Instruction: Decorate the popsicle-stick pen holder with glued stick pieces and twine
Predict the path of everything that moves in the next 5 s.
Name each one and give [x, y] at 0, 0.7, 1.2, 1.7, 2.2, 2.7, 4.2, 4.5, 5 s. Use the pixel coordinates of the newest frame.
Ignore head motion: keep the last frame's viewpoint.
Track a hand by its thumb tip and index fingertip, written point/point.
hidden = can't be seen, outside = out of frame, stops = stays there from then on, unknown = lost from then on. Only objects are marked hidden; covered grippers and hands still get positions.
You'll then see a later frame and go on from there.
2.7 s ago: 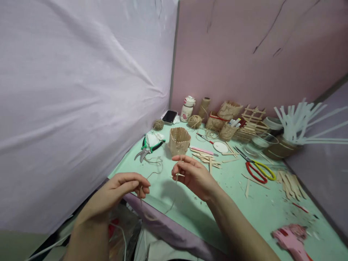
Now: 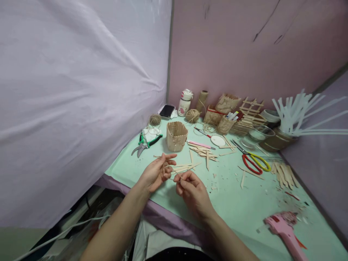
short length of jute twine: [171, 170] [149, 187] [149, 177] [152, 183] [161, 155] [155, 155] [151, 152] stops
red and yellow scissors: [250, 158] [250, 158] [250, 158] [250, 158] [250, 158] [250, 158] [250, 158] [249, 156] [277, 156]
wooden popsicle stick: hidden hidden hidden hidden hidden [190, 163] [190, 163] [194, 161] [199, 157]
left hand: [168, 154]/[176, 156] [145, 169]/[146, 171] [174, 161]/[174, 162] [177, 150]/[166, 122] [171, 156]/[168, 152] [150, 152]/[153, 146] [180, 167]/[181, 170] [181, 166]/[182, 167] [189, 161]/[188, 161]
right hand: [180, 181]/[183, 182] [179, 168]/[173, 170] [173, 166]/[167, 173] [176, 169]/[172, 167] [171, 146]/[172, 147] [228, 173]/[223, 171] [261, 155]/[262, 157] [250, 160]/[256, 161] [280, 162]/[282, 160]

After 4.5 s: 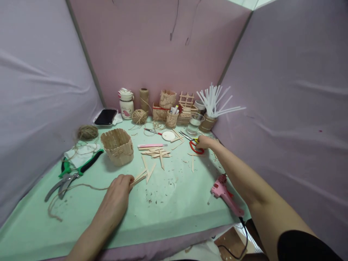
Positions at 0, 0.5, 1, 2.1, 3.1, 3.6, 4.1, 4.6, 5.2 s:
red and yellow scissors: [194, 144] [208, 138] [215, 195] hidden [194, 213] [192, 220] [196, 221] [201, 231] [207, 239]
wooden popsicle stick: [138, 176] [134, 175] [156, 189] [171, 204] [157, 193] [165, 198] [180, 220] [187, 229] [191, 241]
left hand: [131, 184]/[134, 183] [135, 177]/[136, 176] [160, 179]/[157, 175] [176, 196]/[177, 192] [163, 183]/[157, 183] [169, 186]/[163, 191] [185, 204]/[180, 197] [190, 201]/[185, 206] [195, 209]/[190, 214]
right hand: [195, 146]/[199, 146] [211, 143]/[212, 140] [214, 194]/[201, 192] unknown

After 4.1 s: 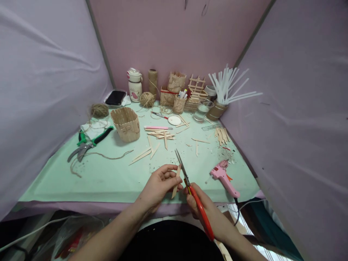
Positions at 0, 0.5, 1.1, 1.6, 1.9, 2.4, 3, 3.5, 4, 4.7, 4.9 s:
red and yellow scissors: [191, 190] [195, 199] [199, 206] [204, 212] stops
wooden popsicle stick: [176, 181] [180, 189] [183, 199] [183, 202] [182, 203] [179, 203] [180, 200] [181, 195] [183, 190] stops
left hand: [183, 175]/[179, 171] [187, 173]/[183, 178] [191, 181]/[187, 185] [195, 186]/[190, 191] [195, 186]/[191, 192] [192, 190]/[189, 196] [193, 188]/[190, 194] [192, 193]/[190, 199] [189, 189]/[189, 194] [191, 190]/[190, 196] [189, 189]/[188, 193]
right hand: [184, 192]/[188, 198] [190, 208]/[189, 204] [193, 208]/[198, 216] [197, 217]/[201, 222] [196, 211]/[199, 222] [197, 221]/[205, 226] [198, 218]/[202, 227] [198, 218]/[210, 229] [200, 216]/[203, 223] [196, 217]/[206, 225] [196, 213]/[207, 224]

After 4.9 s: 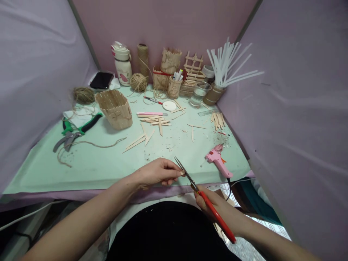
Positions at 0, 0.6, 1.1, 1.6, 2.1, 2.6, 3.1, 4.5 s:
red and yellow scissors: [200, 194] [200, 192] [200, 195] [208, 169] [195, 164] [191, 186] [191, 187] [190, 190]
wooden popsicle stick: [178, 174] [171, 166] [170, 168] [170, 166] [177, 175] [171, 162] [172, 165] [167, 177]
left hand: [184, 173]/[183, 177] [183, 165]/[186, 171] [183, 169]/[183, 176] [181, 165]/[184, 171] [181, 173]/[181, 176] [176, 162]/[174, 164] [175, 166]/[175, 171] [182, 173]/[174, 178]
right hand: [190, 194]/[201, 203] [192, 194]/[200, 202] [190, 199]/[200, 206] [187, 171]/[198, 174] [183, 170]/[193, 168] [186, 197]/[192, 192] [183, 195]/[192, 195] [178, 189]/[188, 200]

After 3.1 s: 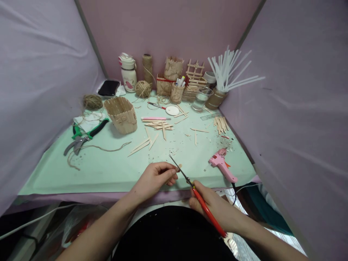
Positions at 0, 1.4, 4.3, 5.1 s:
red and yellow scissors: [195, 191] [194, 194] [191, 156] [186, 163]
wooden popsicle stick: [176, 169] [171, 181] [157, 138] [157, 138]
small cut stick piece: hidden hidden [166, 145] [167, 169]
left hand: [179, 169]/[179, 175] [186, 176]/[178, 182] [167, 145]/[163, 144] [165, 169]/[166, 172]
right hand: [187, 199]/[196, 199] [182, 193]/[193, 205] [182, 157]/[183, 164] [167, 166]/[175, 165]

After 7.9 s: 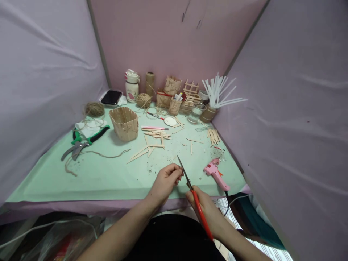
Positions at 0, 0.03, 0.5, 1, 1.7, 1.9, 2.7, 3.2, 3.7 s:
red and yellow scissors: [193, 192] [193, 193] [197, 196] [196, 198] [196, 199] [199, 193] [200, 196] [200, 200] [199, 200]
small cut stick piece: [182, 170] [182, 171] [182, 173] [182, 174] [183, 174] [183, 176] [182, 178] [183, 180] [186, 179]
left hand: [183, 170]/[181, 177] [183, 171]/[181, 177] [184, 173]/[181, 180] [182, 177]/[180, 182] [185, 173]/[184, 177] [185, 173]/[183, 178] [183, 180]/[187, 181] [186, 180]/[185, 182] [189, 177]/[187, 180]
right hand: [185, 192]/[191, 201] [185, 192]/[192, 202] [190, 195]/[196, 209] [188, 197]/[195, 208] [187, 197]/[196, 207] [191, 192]/[197, 204] [193, 208]/[204, 205] [192, 203]/[203, 207] [191, 203]/[200, 207]

